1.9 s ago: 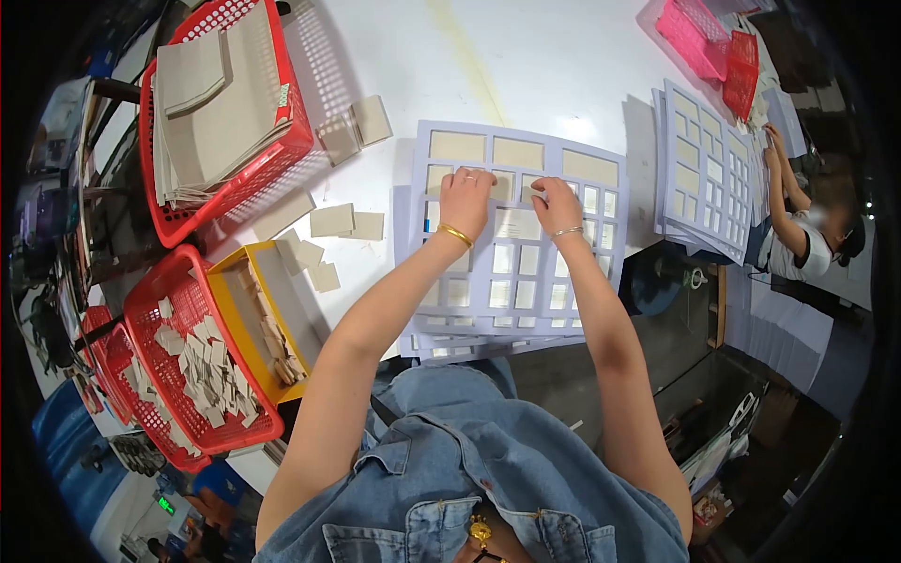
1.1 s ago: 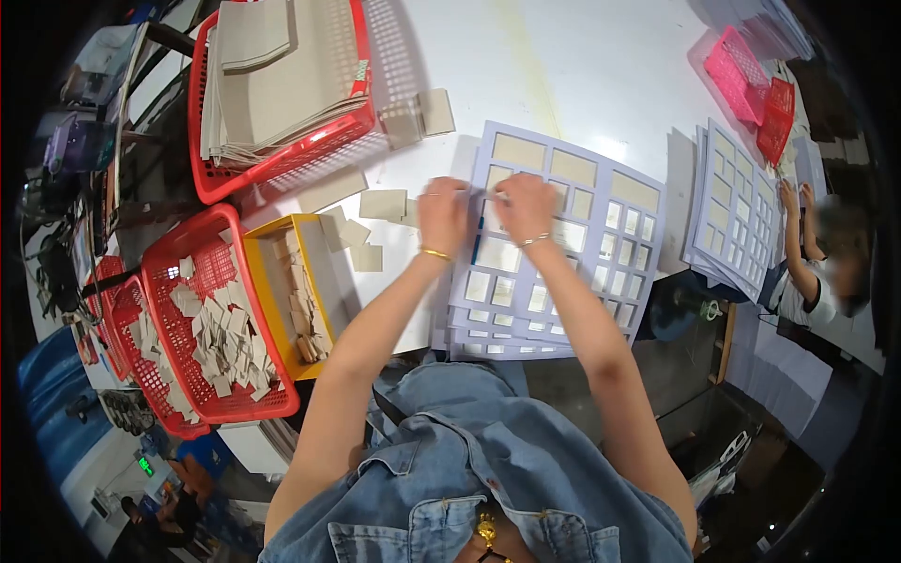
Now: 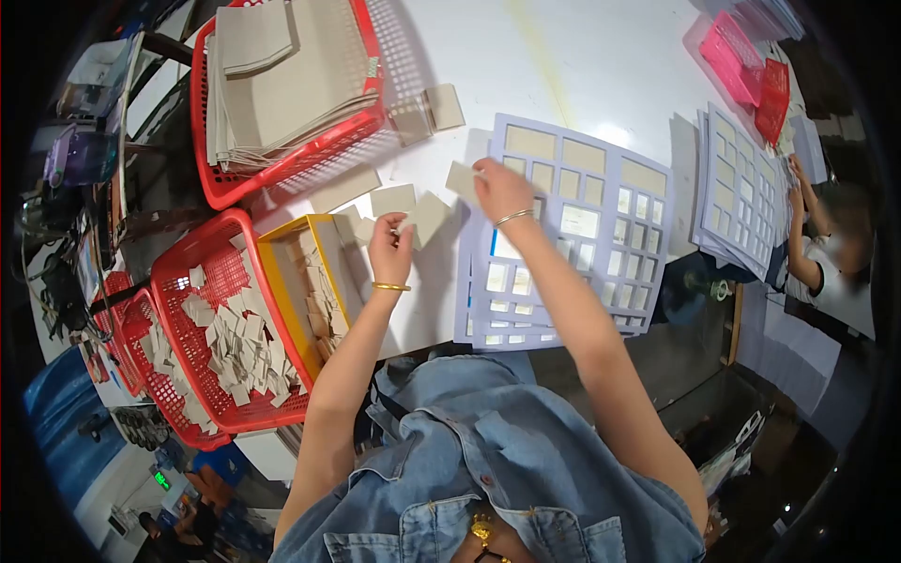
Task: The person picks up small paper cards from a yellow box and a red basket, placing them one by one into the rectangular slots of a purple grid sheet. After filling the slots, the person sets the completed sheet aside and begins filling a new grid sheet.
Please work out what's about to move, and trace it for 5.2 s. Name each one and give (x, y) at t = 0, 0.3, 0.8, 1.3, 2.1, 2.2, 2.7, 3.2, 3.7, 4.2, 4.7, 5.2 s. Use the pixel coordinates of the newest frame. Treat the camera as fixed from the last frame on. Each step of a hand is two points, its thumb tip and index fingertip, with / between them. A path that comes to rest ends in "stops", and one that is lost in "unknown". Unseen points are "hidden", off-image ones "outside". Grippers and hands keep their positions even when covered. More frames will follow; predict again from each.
medium beige card: (466, 182) (561, 190) (535, 210) (517, 208) stops
medium beige card: (428, 218) (509, 248) (520, 244) stops
small beige card: hidden hidden hidden hidden hidden hidden hidden hidden (452, 304) (502, 281) stops
small beige card: hidden hidden hidden hidden hidden hidden hidden hidden (507, 281) (527, 284) stops
left hand: (410, 226)/(403, 217) (486, 250)/(493, 238) (505, 234)/(511, 230) (499, 248)/(504, 247) (318, 301)/(306, 288) (339, 300)/(327, 285) (319, 318)/(313, 316) (317, 326)/(311, 323) (448, 290)/(447, 284) (494, 265)/(499, 261) (493, 277)/(500, 270) (463, 285)/(467, 268)
right hand: (481, 181)/(480, 171) (577, 196)/(582, 186) (555, 207)/(552, 201) (537, 210)/(538, 203) (415, 218)/(413, 204) (349, 243)/(343, 233) (306, 266)/(308, 261) (296, 272)/(296, 269) (520, 269)/(520, 262) (532, 274)/(530, 269) (527, 279)/(525, 272) (561, 327)/(563, 307)

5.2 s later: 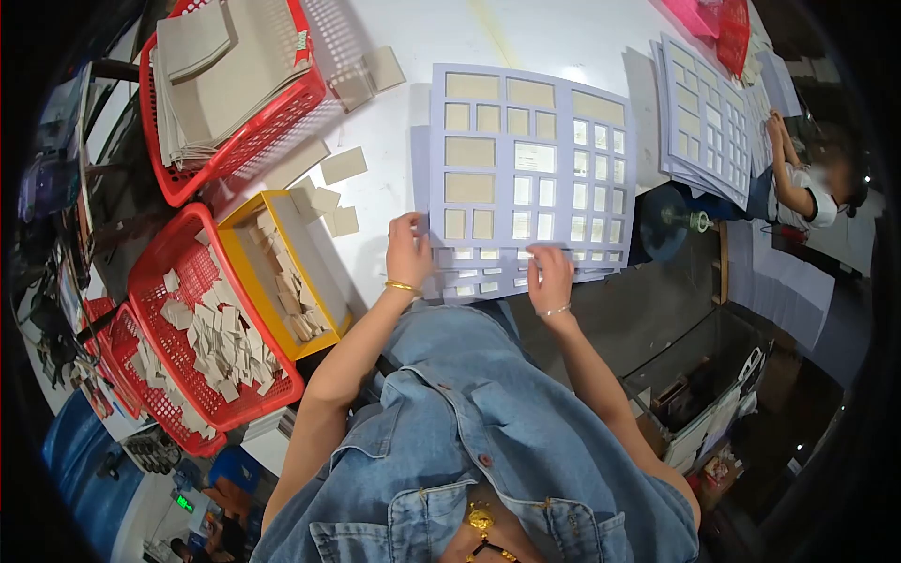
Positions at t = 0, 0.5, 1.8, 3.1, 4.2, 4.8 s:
purple grid sheet: (534, 160) (537, 159) (709, 115) stops
purple grid sheet: hidden (529, 269) (529, 269) (540, 181) stops
long beige card: (297, 163) (297, 163) (297, 163) (609, 130) stops
left hand: (422, 237)/(422, 219) (431, 237)/(437, 224) (339, 179)/(332, 161) (444, 238)/(451, 202) (372, 124)/(368, 107) (357, 97)/(350, 87)
right hand: (530, 267)/(528, 246) (504, 275)/(512, 255) (668, 159)/(667, 157) (638, 135)/(635, 135) (466, 74)/(463, 63) (392, 76)/(391, 76)

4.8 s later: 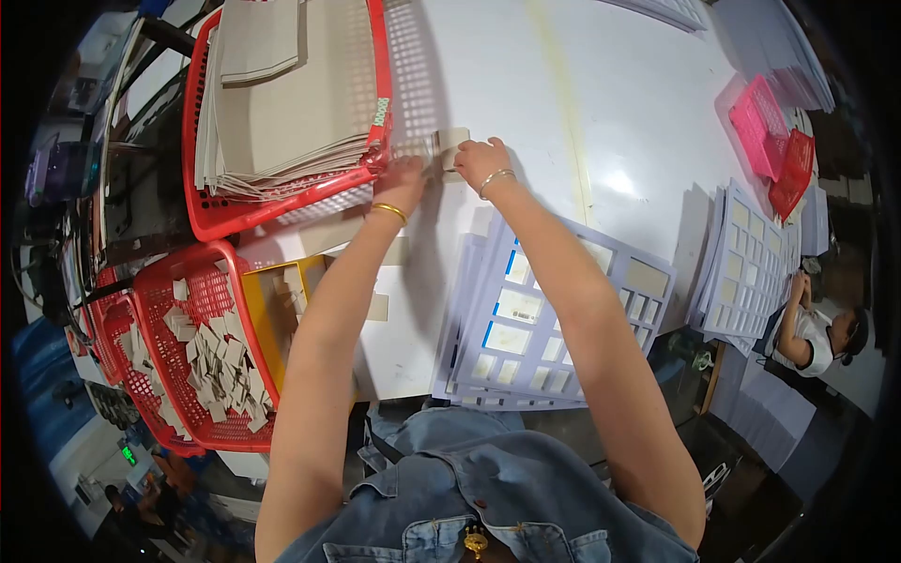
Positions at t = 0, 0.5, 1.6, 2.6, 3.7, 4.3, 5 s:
wide beige card: (412, 158) (494, 217) (545, 237) stops
wide beige card: (453, 149) (601, 227) (593, 253) stops
small beige card: (376, 307) (376, 307) (376, 307) (353, 307) (519, 269) stops
small beige card: (369, 287) (369, 287) (369, 287) (351, 281) (547, 276) stops
left hand: (421, 181)/(417, 168) (470, 219)/(466, 205) (523, 247)/(537, 243) (369, 316)/(365, 301) (517, 257)/(520, 253) (485, 302)/(501, 290) (231, 356)/(225, 350)
right hand: (463, 168)/(462, 167) (621, 244)/(625, 236) (605, 275)/(600, 267) (360, 281)/(348, 269) (554, 271)/(553, 265) (518, 277)/(516, 268) (363, 311)/(363, 298)

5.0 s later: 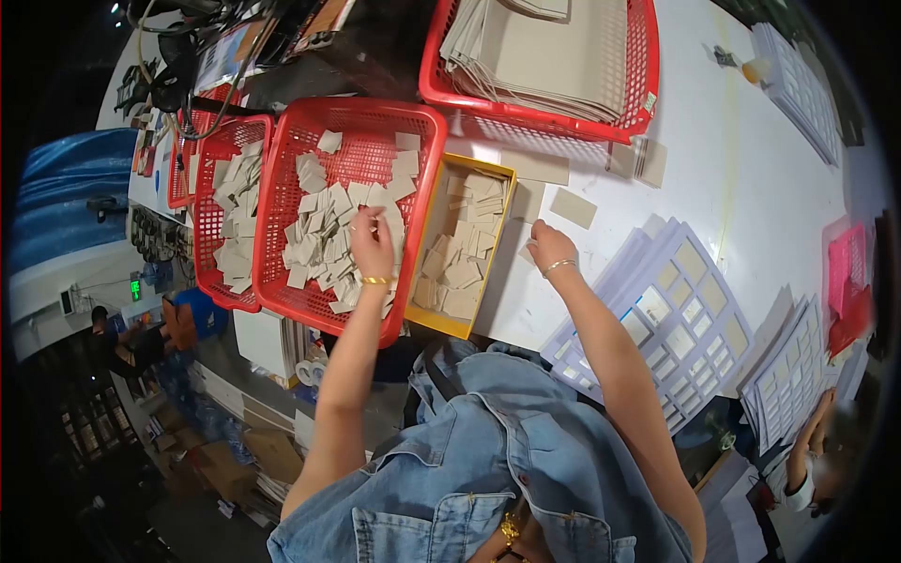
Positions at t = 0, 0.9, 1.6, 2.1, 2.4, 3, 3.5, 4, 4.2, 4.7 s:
small beige card: (532, 252) (656, 319) (705, 327) (703, 327) (700, 327) hidden hidden (702, 324) stops
medium beige card: (573, 208) (573, 208) (573, 208) (573, 208) (573, 208) (573, 208) (573, 208) (574, 225) (616, 246) (652, 306)
medium beige card: (528, 200) (528, 200) (528, 200) (528, 200) (528, 200) (528, 200) (528, 200) (538, 221) (540, 226) (566, 254)
left hand: (383, 220)/(381, 211) (391, 189)/(388, 189) (694, 297)/(701, 287) (696, 303)/(700, 300) (685, 312)/(693, 313) (604, 298)/(623, 295) (546, 282)/(554, 262) (541, 249)/(540, 234) (537, 248)/(537, 230) (565, 268)/(563, 244)
right hand: (530, 247)/(537, 236) (665, 322)/(671, 320) (713, 327)/(714, 322) (708, 327)/(711, 321) (703, 329)/(706, 326) (688, 323)/(685, 312) (653, 264)/(658, 256) (580, 237)/(595, 222) (626, 256)/(636, 249) (665, 312)/(669, 304)

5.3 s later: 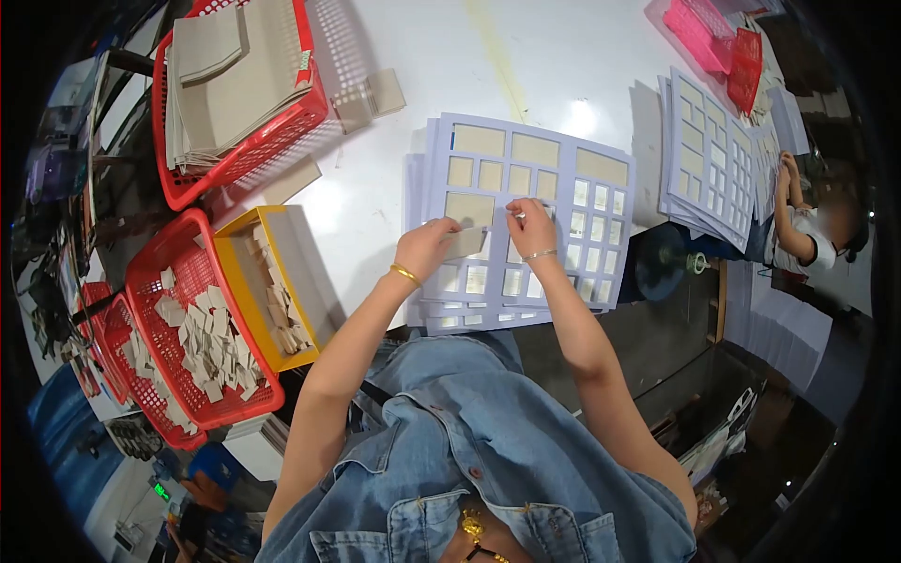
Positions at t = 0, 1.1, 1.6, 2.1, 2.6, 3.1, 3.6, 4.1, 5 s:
small beige card: hidden hidden hidden hidden (287, 304) (444, 282) (446, 279) (443, 288) (443, 288)
small beige card: hidden hidden hidden hidden (396, 258) (472, 282) stops
left hand: (449, 239)/(454, 228) (374, 289)/(377, 273) (299, 315)/(287, 306) (280, 317)/(277, 312) (323, 292)/(319, 285) (447, 269)/(445, 266) (441, 271)/(449, 263) (414, 289)/(421, 268) (429, 293)/(429, 276)
right hand: (510, 217)/(512, 210) (492, 237)/(480, 222) (266, 283)/(256, 273) (261, 272)/(262, 270) (428, 244)/(428, 236) (487, 273)/(485, 267) (480, 277)/(478, 272) (507, 311)/(505, 297) (494, 331)/(495, 306)

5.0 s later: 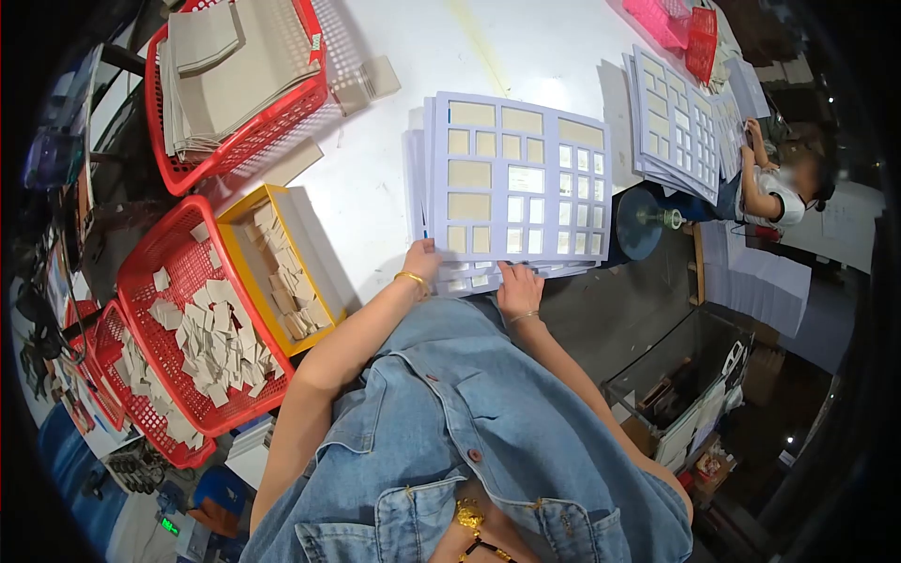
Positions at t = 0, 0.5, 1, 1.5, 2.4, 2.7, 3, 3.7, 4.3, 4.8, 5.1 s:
purple grid sheet: (525, 180) (530, 179) (563, 173) (712, 111) (677, 121) (677, 121) (677, 121) (677, 121) (677, 121) (677, 121) hidden
purple grid sheet: hidden hidden (513, 245) (513, 245) (486, 166) stops
long beige card: (293, 163) (293, 163) (293, 163) (293, 163) (293, 163) (292, 167) (292, 166) (478, 128) (545, 109) (542, 106) (540, 97)
left hand: (438, 257)/(435, 243) (441, 248)/(449, 238) (427, 243)/(438, 223) (431, 246)/(440, 222) (401, 239)/(386, 214) (316, 167)/(305, 152) (314, 161)/(307, 139) (455, 164)/(452, 121) (411, 188)/(393, 161) (407, 187)/(395, 162) (368, 132)/(363, 115)
right hand: (503, 287)/(502, 263) (529, 266)/(525, 256) (623, 227)/(619, 223) (764, 185)/(761, 183) (588, 176)/(577, 189) (590, 188)/(585, 200) (604, 201)/(603, 204) (503, 137)/(505, 136) (568, 109)/(569, 106) (563, 114)/(562, 113) (442, 74)/(440, 71)

